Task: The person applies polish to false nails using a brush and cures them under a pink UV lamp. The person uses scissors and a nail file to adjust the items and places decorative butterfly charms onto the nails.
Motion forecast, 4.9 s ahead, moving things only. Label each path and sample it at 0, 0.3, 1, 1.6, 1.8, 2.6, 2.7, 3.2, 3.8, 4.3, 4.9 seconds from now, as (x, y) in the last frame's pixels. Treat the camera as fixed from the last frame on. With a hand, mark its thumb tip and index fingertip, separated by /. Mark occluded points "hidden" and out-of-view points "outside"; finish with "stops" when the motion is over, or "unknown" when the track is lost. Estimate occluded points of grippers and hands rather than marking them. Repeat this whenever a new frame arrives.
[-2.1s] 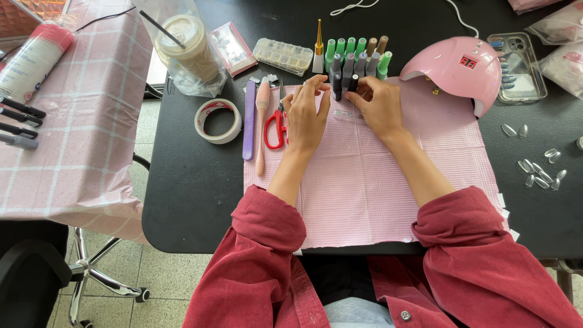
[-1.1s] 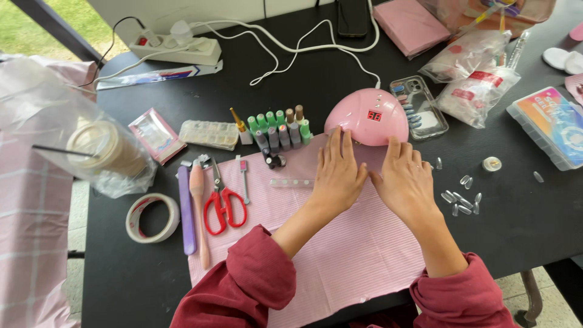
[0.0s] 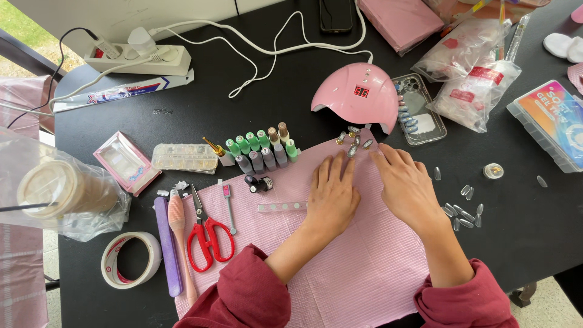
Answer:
silver false nail on gold stand: (352, 151) (352, 151) (345, 160) (319, 175) (315, 179) (276, 199) (275, 201) (275, 207) (268, 212) (269, 211) (261, 212)
silver false nail on gold stand: (357, 140) (357, 140) (351, 150) (327, 165) (321, 168) (282, 190) (281, 192) (279, 193) (272, 197) (273, 197) (262, 199)
silver false nail on gold stand: (368, 144) (365, 144) (357, 158) (338, 173) (330, 177) (296, 209) (294, 210) (289, 200) (269, 216) stops
left hand: (353, 190)/(351, 161) (352, 187)/(354, 157) (345, 196)/(347, 166) (325, 211)/(323, 182) (322, 215)/(318, 185) (282, 239)/(278, 207) (281, 240)/(278, 209) (282, 243)/(279, 213) (275, 245)/(271, 216) (276, 245)/(272, 217) (267, 245)/(264, 214)
right hand: (398, 183)/(373, 155) (390, 189)/(363, 156) (380, 197)/(358, 166) (365, 202)/(340, 178) (359, 205)/(331, 181) (345, 226)/(307, 213) (343, 227)/(309, 215) (344, 218)/(307, 204) (324, 239)/(286, 218) (311, 241)/(278, 209) (311, 241)/(277, 209)

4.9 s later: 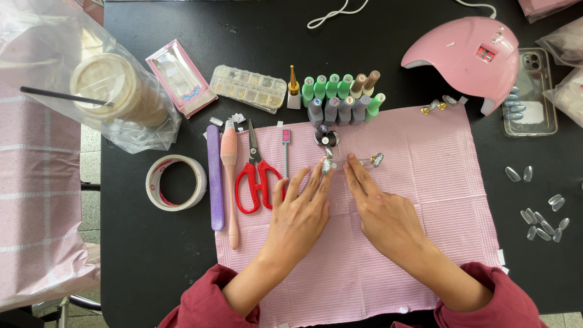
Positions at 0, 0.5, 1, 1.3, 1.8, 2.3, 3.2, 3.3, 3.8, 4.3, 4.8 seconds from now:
clear nail stand strip: (344, 164) (338, 169) (351, 170) (353, 175) (356, 181) (356, 178) (356, 178) (356, 179) (354, 180) (353, 182) (355, 184)
silver false nail on gold stand: (326, 166) (321, 172) (321, 169) (321, 170) (323, 176) (325, 183) stops
silver false nail on gold stand: (329, 153) (325, 158) (324, 156) (325, 157) (325, 162) (323, 169) (329, 165) (330, 166) (339, 170) (338, 178) (340, 181)
left hand: (323, 203)/(331, 170) (320, 201)/(324, 174) (314, 191)/(321, 182) (324, 184)/(314, 179) (327, 183)/(318, 173) (325, 191)/(318, 175) (320, 187)/(318, 179) stops
right hand: (374, 210)/(345, 167) (368, 207)/(344, 170) (351, 197)/(334, 173) (348, 197)/(336, 178) (349, 200)/(338, 183) (346, 200)/(334, 179) (344, 196)/(326, 176) (345, 196)/(326, 176) (353, 202)/(334, 180) (354, 211)/(333, 188) (351, 216)/(331, 190)

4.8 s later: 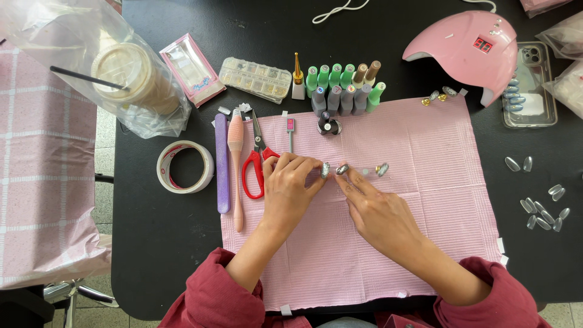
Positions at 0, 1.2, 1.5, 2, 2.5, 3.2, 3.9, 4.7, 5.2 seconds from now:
clear nail stand strip: (356, 171) (351, 163) (351, 163) (351, 163) (351, 163) (349, 165) (351, 164) (339, 163) (345, 172)
silver false nail on gold stand: (325, 169) (322, 168) (322, 168) (322, 168) (322, 168) (323, 170) (323, 171) (321, 179) (320, 184)
silver false nail on gold stand: (383, 169) (383, 169) (383, 169) (383, 169) (383, 169) (375, 159) (375, 157) (356, 144) (365, 157)
silver false nail on gold stand: (432, 97) (434, 99) (435, 99) (391, 175) (343, 187) (343, 183) (343, 183) (343, 190) (362, 168)
silver false nail on gold stand: (448, 92) (450, 94) (451, 95) (429, 165) (367, 190) (363, 171) (350, 168) (340, 165) (344, 172)
left hand: (324, 175)/(319, 168) (434, 141)/(433, 114) (438, 140)/(434, 107) (400, 224)/(389, 183) (352, 240)/(345, 208) (319, 184)/(310, 154) (321, 185)/(310, 158) (325, 190)/(307, 165) (322, 193)/(303, 164)
right hand: (352, 202)/(333, 177) (455, 135)/(439, 105) (456, 135)/(438, 103) (460, 194)/(421, 168) (403, 221)/(363, 200) (358, 176)/(365, 169) (349, 173)/(353, 165) (344, 199)/(343, 194) (361, 179)/(362, 169)

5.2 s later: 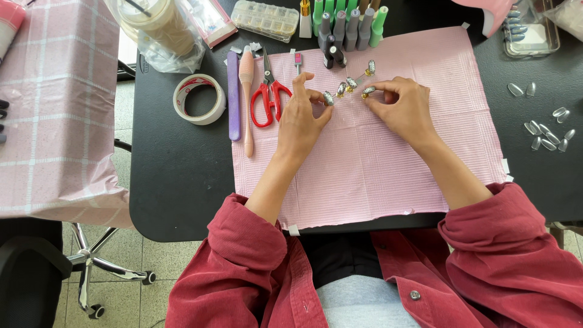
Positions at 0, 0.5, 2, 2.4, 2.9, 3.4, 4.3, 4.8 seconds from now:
silver false nail on gold stand: (371, 67) (376, 72) (374, 81) stops
black polish bottle: (339, 56) (339, 56) (339, 56) (339, 56) (355, 49) (354, 36) stops
grey polish bottle: (352, 30) (352, 30) (352, 30) (352, 30) (352, 30) (352, 30) (369, 31) (374, 49)
left hand: (329, 112)/(312, 76) (338, 118)/(323, 85) (305, 65)/(312, 44) (306, 41)/(315, 31) (310, 39)/(320, 28) (304, 37)/(317, 29) (363, 29)/(348, 27) (360, 16)/(373, 46)
right hand: (367, 102)/(368, 91) (364, 90)/(372, 83) (375, 96)/(371, 76) (368, 47)/(360, 33) (352, 44)/(351, 35) (369, 12)/(366, 4) outside (373, 13)/(375, 31)

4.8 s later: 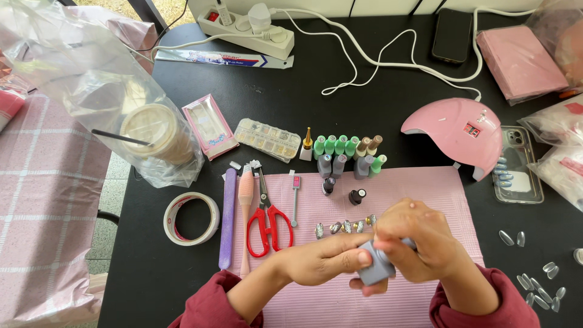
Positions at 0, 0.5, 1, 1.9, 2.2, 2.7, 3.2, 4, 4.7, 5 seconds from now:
grey polish bottle: (381, 259) (356, 200) (343, 189) (369, 211) (366, 167) (350, 168) stops
mint green polish bottle: (352, 146) (352, 146) (352, 146) (352, 146) (352, 146) (352, 146) (350, 148) (376, 217) (376, 218) (371, 223)
left hand: (371, 258)/(382, 276) (341, 187)/(351, 184) (343, 197)/(336, 186) (368, 220)/(363, 212) (335, 188)/(330, 157) (314, 178)/(316, 155) (316, 176)/(319, 157) (367, 231)/(368, 226) (369, 233)/(365, 233) (369, 234)/(366, 236)
right hand: (383, 240)/(383, 245) (379, 205)/(376, 216) (356, 184)/(358, 189) (384, 197)/(382, 199) (373, 166)/(381, 157) (351, 167)/(356, 159) (351, 145)/(351, 142) (366, 196)/(364, 202) (389, 230)/(384, 203) (405, 203)/(407, 205)

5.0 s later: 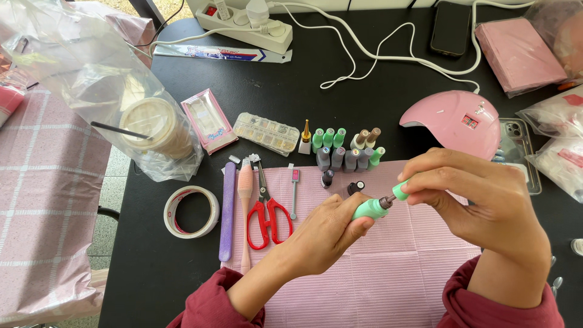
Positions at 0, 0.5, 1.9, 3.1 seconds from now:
mint green polish bottle: (370, 210) (367, 208) (394, 180) (381, 184)
left hand: (368, 222)/(365, 224) (369, 220)/(363, 220) (339, 185)/(333, 152) (305, 168)/(319, 165)
right hand: (404, 188)/(405, 190) (402, 194)/(404, 193) (386, 174)/(404, 175) (347, 133)/(346, 126)

